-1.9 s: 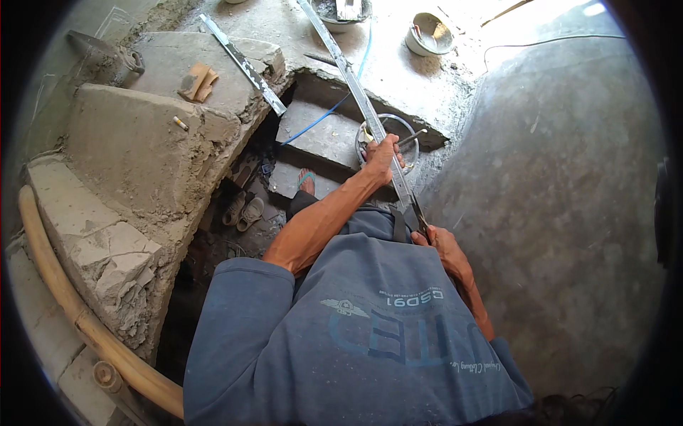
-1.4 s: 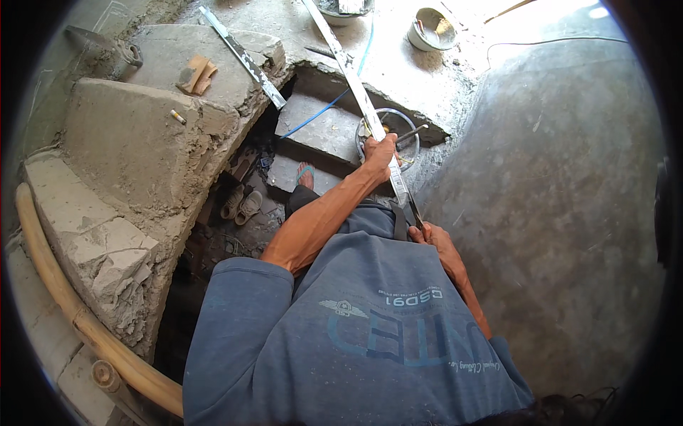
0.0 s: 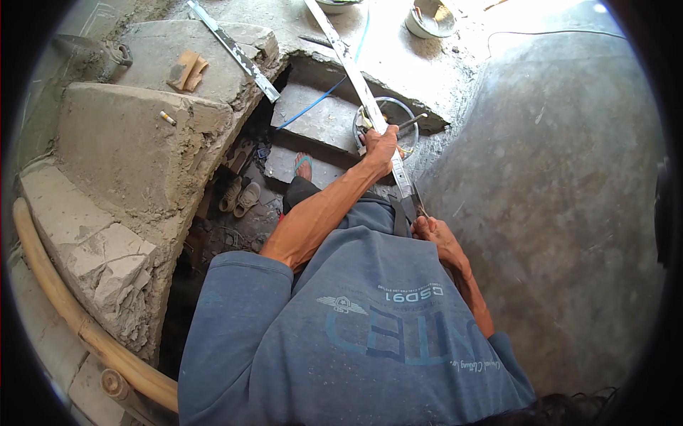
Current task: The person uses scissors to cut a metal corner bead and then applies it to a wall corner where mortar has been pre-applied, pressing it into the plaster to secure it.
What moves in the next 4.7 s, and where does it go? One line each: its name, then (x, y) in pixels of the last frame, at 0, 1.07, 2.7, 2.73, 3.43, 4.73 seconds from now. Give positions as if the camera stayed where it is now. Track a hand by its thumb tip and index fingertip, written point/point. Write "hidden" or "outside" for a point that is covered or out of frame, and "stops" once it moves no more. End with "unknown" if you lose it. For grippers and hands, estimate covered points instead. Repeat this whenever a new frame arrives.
long metal corner bead: (355, 78) (331, 31) (354, 62) (355, 62) (350, 59) (358, 73)
metal scissors: (420, 209) (437, 89) (432, 219) (432, 220) (431, 210) (423, 203)
left hand: (396, 126)/(391, 132) (403, 122)/(409, 127) (402, 121)/(397, 125) (402, 121)/(398, 126) (400, 123)/(394, 126) (401, 128)/(398, 131)
right hand: (420, 215)/(418, 236) (435, 93)/(425, 92) (428, 228)/(434, 231) (427, 229)/(433, 232) (425, 217)/(436, 228) (416, 207)/(427, 227)

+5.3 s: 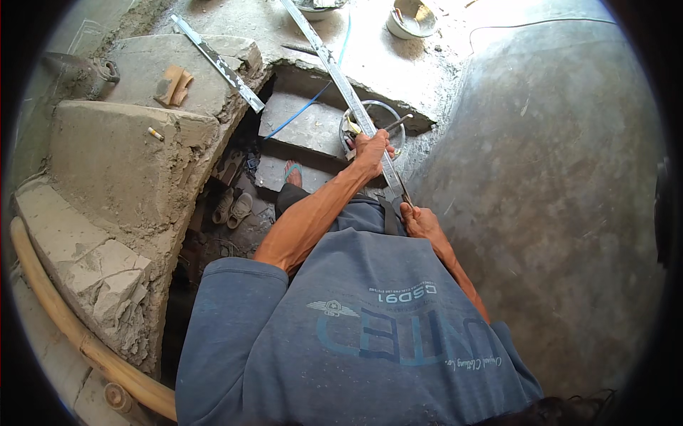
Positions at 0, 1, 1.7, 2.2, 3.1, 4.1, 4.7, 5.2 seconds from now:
metal scissors: (408, 199) (413, 217) (413, 216) (414, 213) (412, 208) (414, 205) (413, 197) (409, 195)
left hand: (387, 133)/(382, 136) (380, 116)/(379, 128) (375, 117)/(377, 129) (378, 115)/(381, 130) (378, 116)/(380, 129) (382, 116)/(383, 131) stops
right hand: (400, 203)/(409, 224) (412, 225)/(411, 241) (413, 223)/(411, 238) (427, 209)/(410, 237) (421, 215)/(408, 230) (426, 205)/(411, 231) (419, 201)/(410, 228) (413, 199)/(410, 227)

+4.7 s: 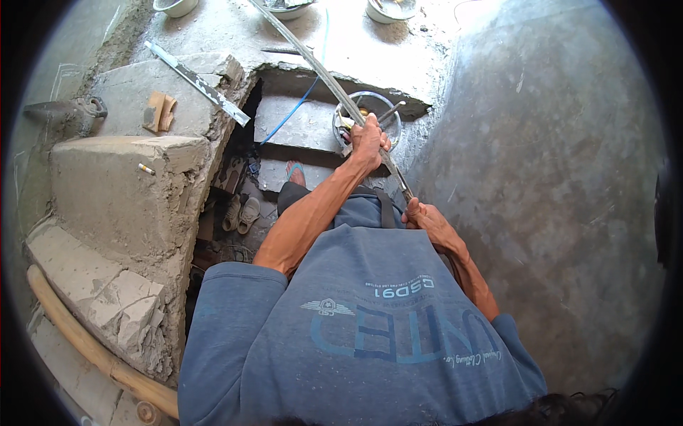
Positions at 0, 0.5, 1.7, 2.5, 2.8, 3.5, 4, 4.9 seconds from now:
metal scissors: (408, 194) (403, 192) (417, 215) (420, 212) (416, 209) (416, 202) stops
left hand: (373, 114)/(372, 126) (372, 115)/(371, 127) (336, 105)/(359, 119) (338, 102)/(363, 118) (338, 103)/(361, 119) (339, 100)/(365, 117) (340, 101)/(365, 118) (337, 103)/(360, 120)
right hand: (413, 199)/(409, 224) (407, 197)/(408, 223) (427, 219)/(421, 241) (436, 213)/(414, 238) (418, 218)/(422, 231) (430, 204)/(408, 224) stops

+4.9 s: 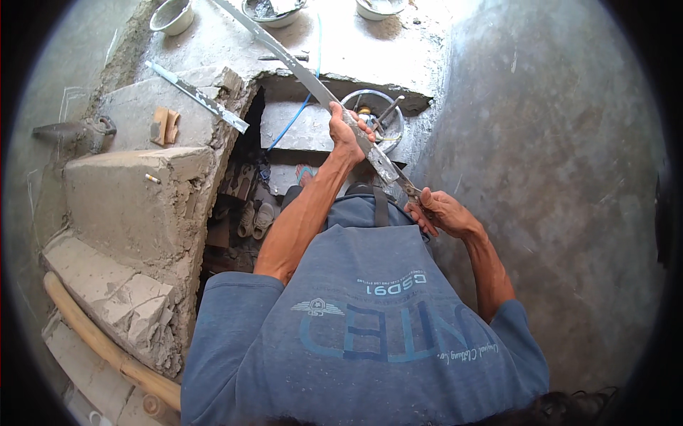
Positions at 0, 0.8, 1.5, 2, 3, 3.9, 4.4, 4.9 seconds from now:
long metal corner bead: (316, 87) (310, 89) (309, 89) (310, 90) (305, 83) (311, 90) (300, 87) (296, 86)
metal scissors: (412, 192) (400, 190) (397, 188) (395, 186) (420, 204) (405, 202) (409, 211) (424, 162)
right hand: (426, 190)/(410, 214) (410, 192)/(405, 215) (403, 187)/(401, 209) (398, 190)/(404, 213) (427, 215)/(422, 230) (405, 211)/(414, 224) (410, 219)/(421, 220) (408, 177)/(417, 173)

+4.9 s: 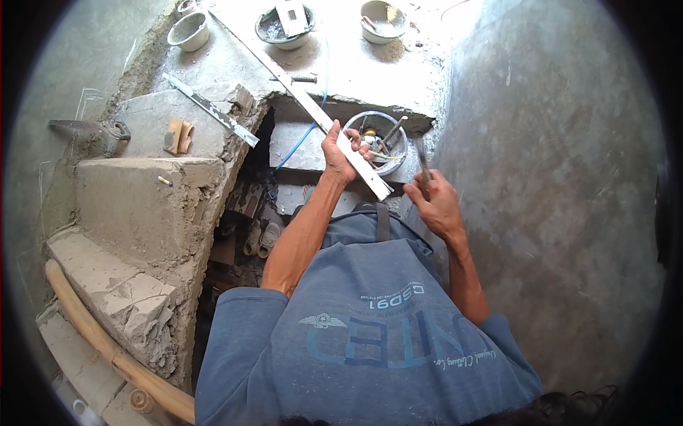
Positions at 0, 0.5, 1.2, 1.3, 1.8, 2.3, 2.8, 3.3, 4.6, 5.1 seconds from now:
metal scissors: (425, 173) (403, 170) (405, 170) (405, 171) (400, 167) (391, 173) (409, 202) (410, 214) (416, 169) (418, 170)
left hand: (333, 120)/(353, 137) (332, 124)/(347, 139) (315, 122)/(336, 137) (313, 120)/(335, 136) (309, 121)/(331, 136) (305, 123)/(324, 141) (309, 113)/(326, 137) (338, 110)/(337, 129) (349, 113)/(346, 128) (353, 111)/(346, 129)
right hand: (409, 186)/(418, 184) (390, 188)/(397, 184) (389, 186)/(388, 183) (387, 186)/(386, 183) (382, 192)/(389, 182) (377, 196)/(383, 185) (411, 216)/(416, 216) (413, 225)/(415, 239) (396, 183)/(399, 184) (395, 187)/(403, 176)

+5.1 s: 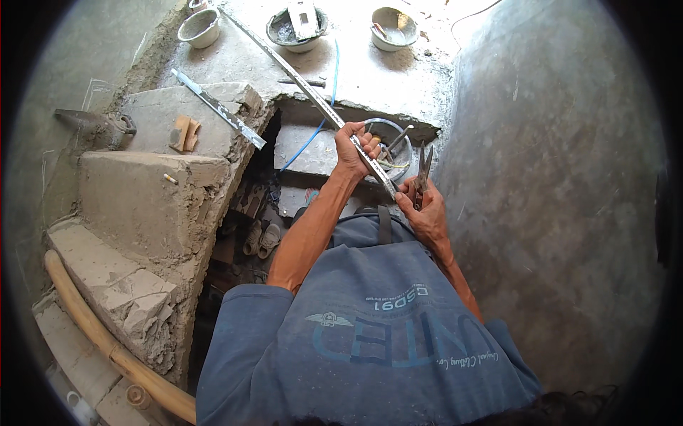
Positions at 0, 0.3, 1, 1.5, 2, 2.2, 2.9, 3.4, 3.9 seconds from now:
long metal corner bead: (319, 102) (316, 96) (317, 94) (316, 96) (296, 93) (298, 88) (288, 89) (301, 82) (318, 97)
metal scissors: (422, 181) (433, 178) (428, 179) (429, 183) (427, 176) (440, 162) (339, 120) (410, 153) (426, 187)
left hand: (360, 120)/(353, 137) (364, 120)/(356, 135) (367, 124)/(361, 136) (369, 131)/(368, 139) (363, 137)/(366, 149) (362, 141)/(364, 149) (356, 160)/(362, 160) (379, 164)/(377, 165) (386, 161)/(380, 167)
right hand: (398, 197)/(407, 186) (407, 193)/(415, 179) (403, 192)/(413, 182) (405, 192)/(413, 187) (411, 189)/(417, 189) (428, 170)/(430, 170) (334, 135)/(342, 142) (402, 163)/(413, 171) (420, 192)/(425, 198)

